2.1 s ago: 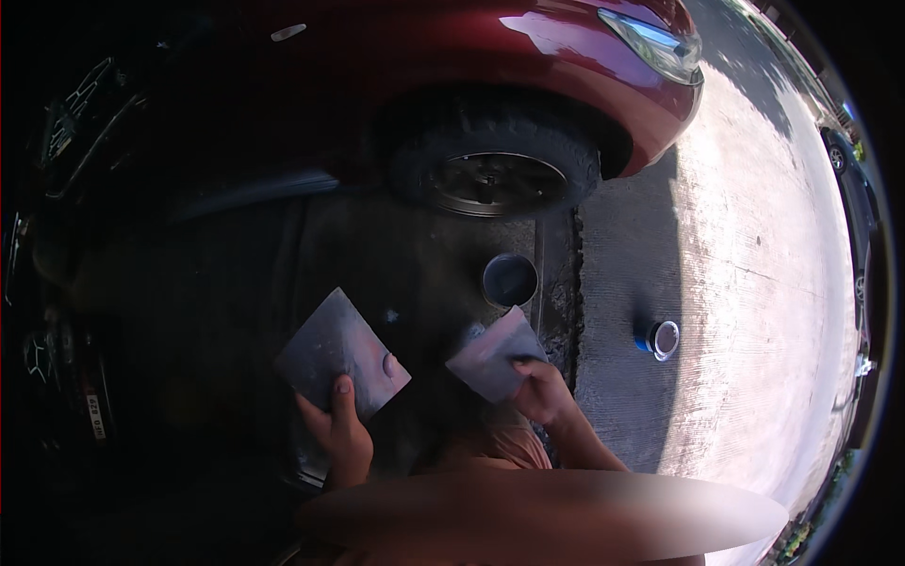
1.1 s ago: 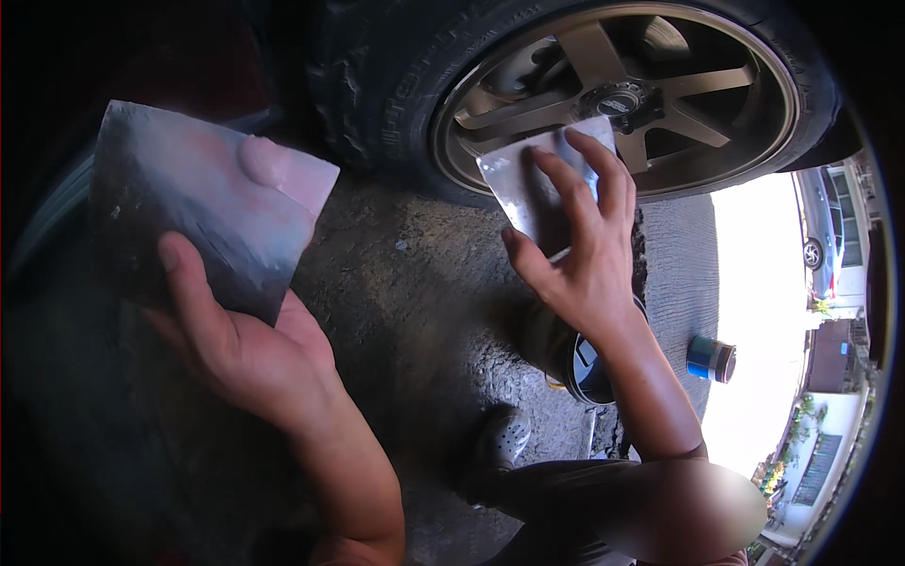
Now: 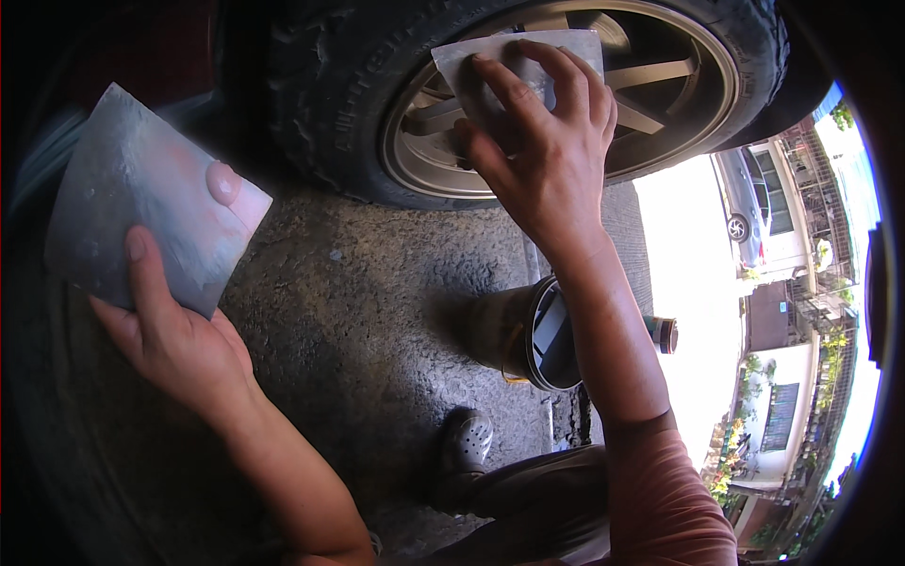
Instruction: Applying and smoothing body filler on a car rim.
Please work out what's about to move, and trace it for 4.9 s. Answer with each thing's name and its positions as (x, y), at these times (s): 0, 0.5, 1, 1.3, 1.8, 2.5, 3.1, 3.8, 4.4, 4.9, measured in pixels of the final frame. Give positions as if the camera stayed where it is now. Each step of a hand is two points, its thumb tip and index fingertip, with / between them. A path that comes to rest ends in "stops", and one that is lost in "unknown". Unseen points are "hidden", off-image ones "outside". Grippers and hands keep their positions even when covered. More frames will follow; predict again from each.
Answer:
metal mixing plate with pink filler blob: (153, 205) (151, 206) (148, 217) (147, 216) (150, 218) (155, 217) (171, 213) (205, 209) (239, 199) (266, 201)
flat metal filler spreader: (518, 85) (528, 85) (526, 84) (527, 89) (512, 88) (518, 101) (512, 110) (488, 107) (442, 233) (418, 258)
left hand: (130, 226)/(107, 211) (132, 232)/(108, 214) (133, 241)/(106, 224) (132, 245)/(108, 229) (140, 246)/(112, 227) (147, 251)/(118, 230) (165, 244)/(134, 221) (206, 242)/(161, 214) (248, 240)/(220, 204) (278, 258)/(235, 211)
right hand: (478, 129)/(486, 66) (484, 130)/(492, 67) (483, 125)/(494, 65) (479, 131)/(491, 75) (462, 128)/(476, 75) (464, 136)/(491, 91) (449, 141)/(479, 104) (430, 136)/(457, 98) (437, 302)/(424, 223) (431, 324)/(407, 255)

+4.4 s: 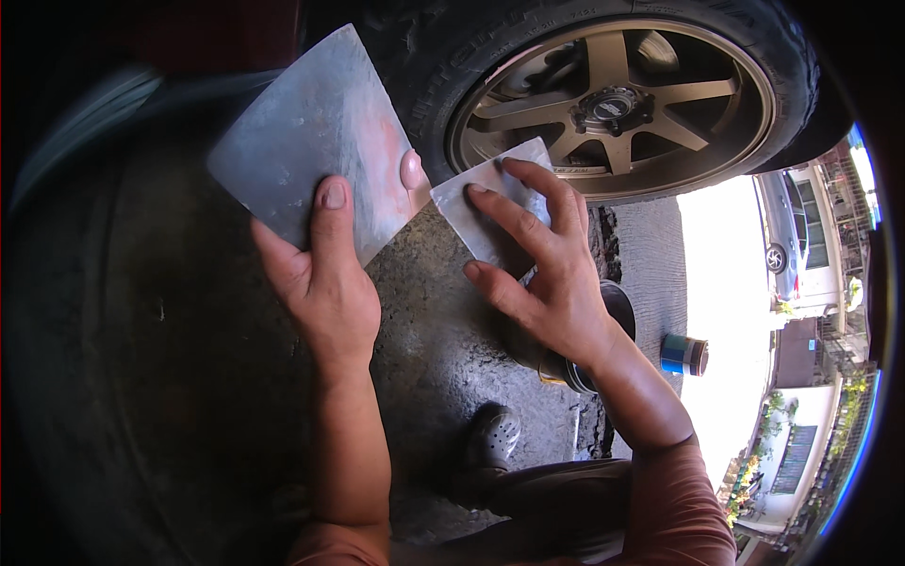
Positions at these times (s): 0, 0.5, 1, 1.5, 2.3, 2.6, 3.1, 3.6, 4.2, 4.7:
metal mixing plate with pink filler blob: (320, 149) (346, 154) (214, 160) (218, 158) (230, 154) stops
flat metal filler spreader: (498, 208) (474, 229) (549, 109) (553, 95) (552, 97) (564, 108) (547, 102) (543, 101) (584, 88) (594, 101)
left hand: (327, 182)/(297, 154) (353, 202)/(312, 161) (209, 188)/(180, 179) (212, 185)/(183, 176) (229, 183)/(194, 171) (227, 183)/(196, 172) (225, 182)/(191, 170) (232, 180)/(198, 162) (229, 181)/(199, 163) (229, 187)/(196, 166)
right hand: (487, 273)/(483, 196) (479, 294)/(465, 225) (511, 153)/(518, 96) (510, 137)/(517, 86) (505, 138)/(514, 92) (516, 147)/(526, 105) (504, 143)/(513, 101) (501, 142)/(508, 103) (532, 126)/(553, 76) (541, 133)/(563, 87)

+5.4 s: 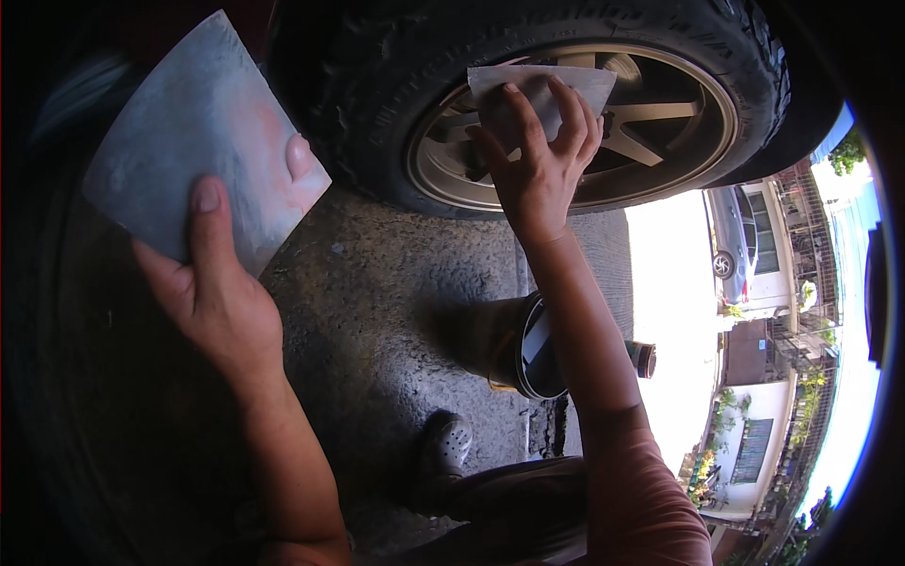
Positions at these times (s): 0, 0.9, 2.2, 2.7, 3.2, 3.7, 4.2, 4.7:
metal mixing plate with pink filler blob: (206, 149) (216, 150) (287, 176) (218, 170) (260, 163) (294, 159) (533, 282) (585, 289)
flat metal filler spreader: (539, 105) (511, 125) (523, 213) (528, 147) (476, 172) (485, 202) (593, 326) (599, 358)
left hand: (204, 184)/(164, 155) (216, 181)/(179, 153) (234, 225)/(212, 143) (161, 217)/(158, 150) unknown
right hand: (484, 134)/(508, 92) (460, 156)/(477, 114) (553, 204)/(548, 173) (570, 124)/(556, 110) (500, 146)/(496, 131) (501, 226)/(500, 177) (585, 368)/(601, 327) (589, 400)/(601, 388)

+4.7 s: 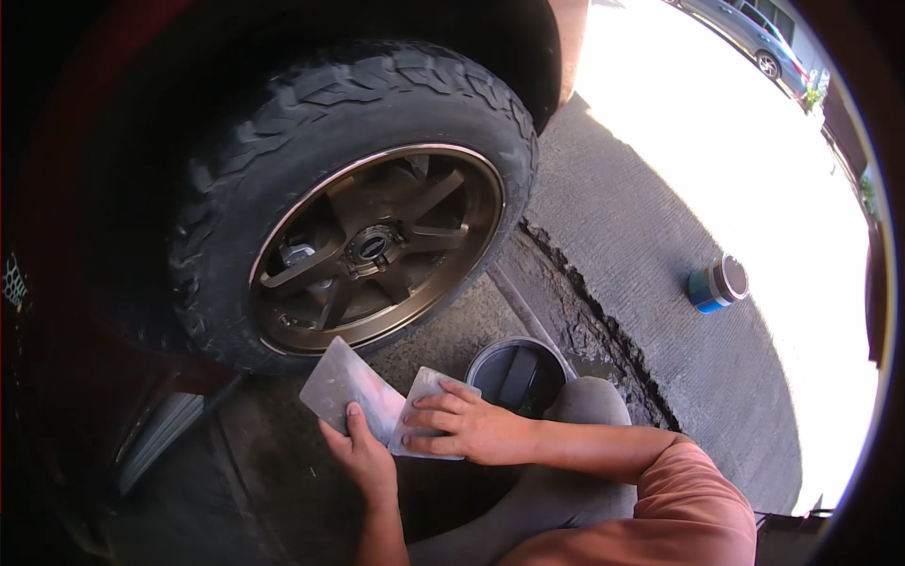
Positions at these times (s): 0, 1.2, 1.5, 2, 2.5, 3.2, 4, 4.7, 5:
metal mixing plate with pink filler blob: (351, 392) (343, 254) (334, 26) outside outside outside outside (165, 0) (160, 2)
flat metal filler spreader: (433, 413) (492, 345) (520, 284) (472, 310) (456, 295) (463, 287) (471, 280) (475, 273) (476, 272)
left hand: (349, 408)/(329, 395) (354, 277)/(285, 260) (317, 17)/(311, 5) (219, 5)/outside (191, 9)/outside (171, 24)/outside (164, 22)/outside (161, 26)/outside (158, 15)/outside
right hand: (453, 445)/(412, 444) (526, 363)/(501, 338) (532, 284)/(531, 267) (476, 311)/(483, 305) (453, 305)/(460, 296) (459, 298)/(466, 289) (460, 295)/(474, 284) (463, 289)/(480, 277) (464, 286)/(481, 275)

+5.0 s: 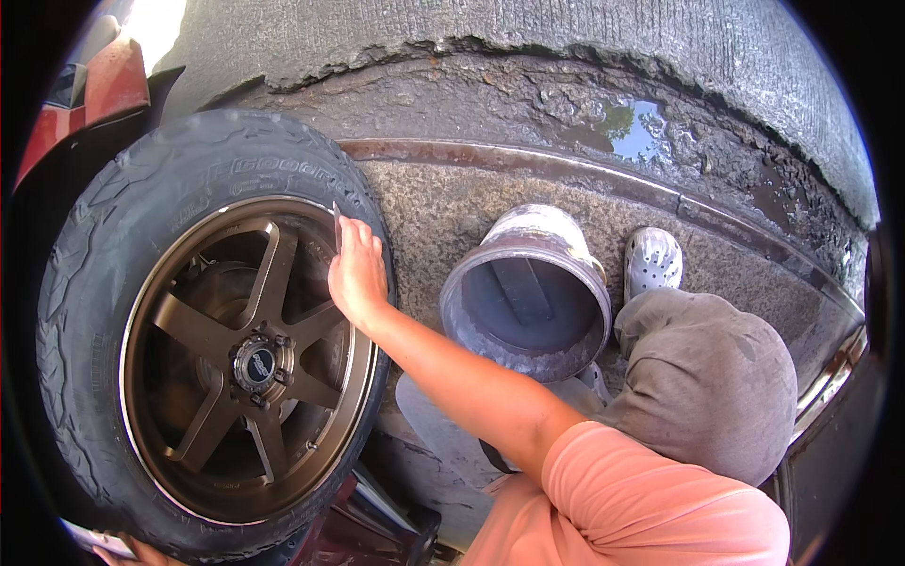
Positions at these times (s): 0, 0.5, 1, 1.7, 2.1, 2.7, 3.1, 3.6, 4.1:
metal mixing plate with pink filler blob: (99, 539) (97, 541) (97, 540) (97, 540) (96, 521) hidden hidden hidden hidden
flat metal filler spreader: (337, 228) (323, 225) (314, 221) (306, 230) (314, 231) (162, 409) (170, 413) (332, 206) (315, 213)
right hand: (345, 258)/(346, 219) (333, 253)/(334, 213) (325, 250)/(327, 209) (315, 254)/(319, 212) (320, 265)/(320, 216) (227, 426)/(143, 438) (227, 441)/(157, 451) (346, 234)/(329, 195) (328, 240)/(321, 204)

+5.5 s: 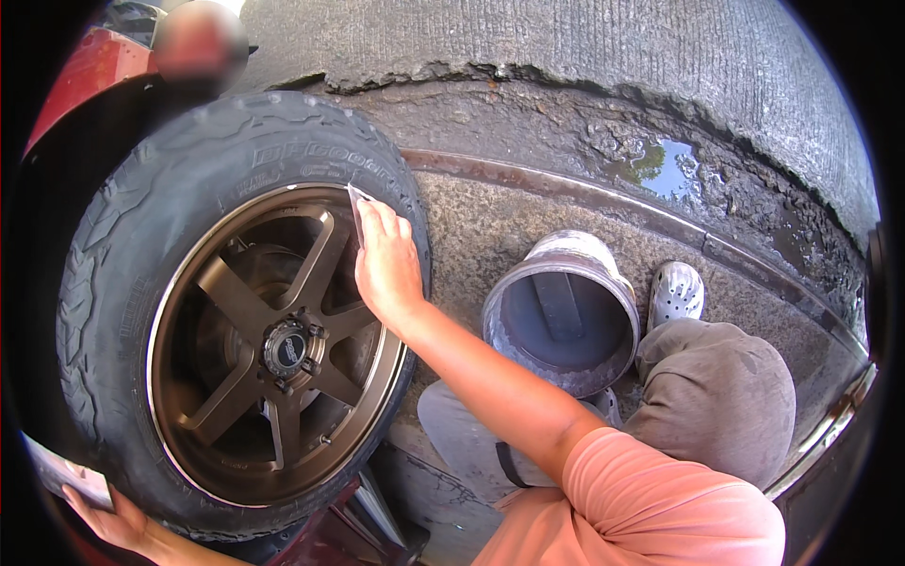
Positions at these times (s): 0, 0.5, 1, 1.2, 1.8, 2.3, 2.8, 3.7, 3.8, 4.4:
flat metal filler spreader: (356, 212) (380, 207) (357, 220) (372, 212) (411, 245) (405, 244) (405, 239) (395, 225) (387, 222) (386, 222)
right hand: (371, 247)/(366, 203) (386, 240)/(385, 201) (371, 245)/(371, 209) (380, 239)/(381, 206) (411, 264)/(419, 235) (406, 260)/(411, 236) (404, 257)/(411, 232) (396, 252)/(401, 223) (390, 251)/(395, 221) (388, 251)/(392, 217)

